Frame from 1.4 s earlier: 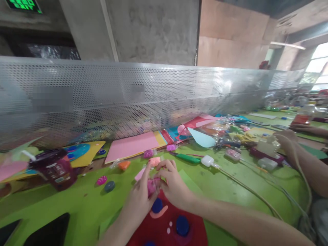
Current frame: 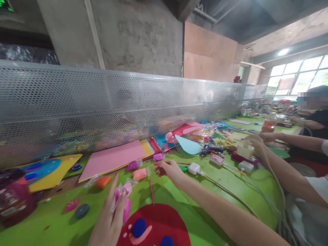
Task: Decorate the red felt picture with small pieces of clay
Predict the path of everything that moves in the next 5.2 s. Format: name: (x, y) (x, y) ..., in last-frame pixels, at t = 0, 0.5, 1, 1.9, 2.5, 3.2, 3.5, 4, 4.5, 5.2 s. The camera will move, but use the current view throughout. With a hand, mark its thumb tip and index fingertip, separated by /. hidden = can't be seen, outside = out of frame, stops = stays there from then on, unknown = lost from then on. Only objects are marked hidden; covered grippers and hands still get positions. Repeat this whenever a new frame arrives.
magenta clay in clear wrapper: (124, 204) (127, 199) (134, 208) (130, 202) (132, 206) (133, 206) (132, 203) (132, 202) (130, 202) (128, 201)
small pink clay piece: (156, 165) (159, 164) (169, 151) hidden hidden (163, 186) (163, 186) (161, 186) hidden hidden
left hand: (122, 192)/(115, 177) (132, 198)/(127, 177) (141, 206)/(137, 180) (135, 201)/(128, 174) (137, 203)/(129, 177) (141, 205)/(129, 177) (141, 201)/(127, 175) (138, 201)/(124, 174) (137, 202)/(126, 174) (139, 198)/(122, 173)
right hand: (154, 164)/(152, 164) (158, 168)/(158, 165) (165, 149)/(162, 154) (142, 196)/(138, 198) (140, 200)/(136, 198) (158, 161)/(156, 162) (157, 175)/(159, 174) (158, 185)/(162, 186) (145, 199)/(132, 200) (147, 208)/(132, 205)

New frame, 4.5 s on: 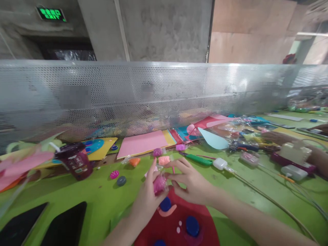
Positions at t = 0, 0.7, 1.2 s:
left hand: (165, 185)/(155, 159) (167, 182)/(151, 157) (165, 176)/(155, 160)
right hand: (175, 184)/(163, 183) (176, 193)/(162, 187) (168, 176)/(170, 178)

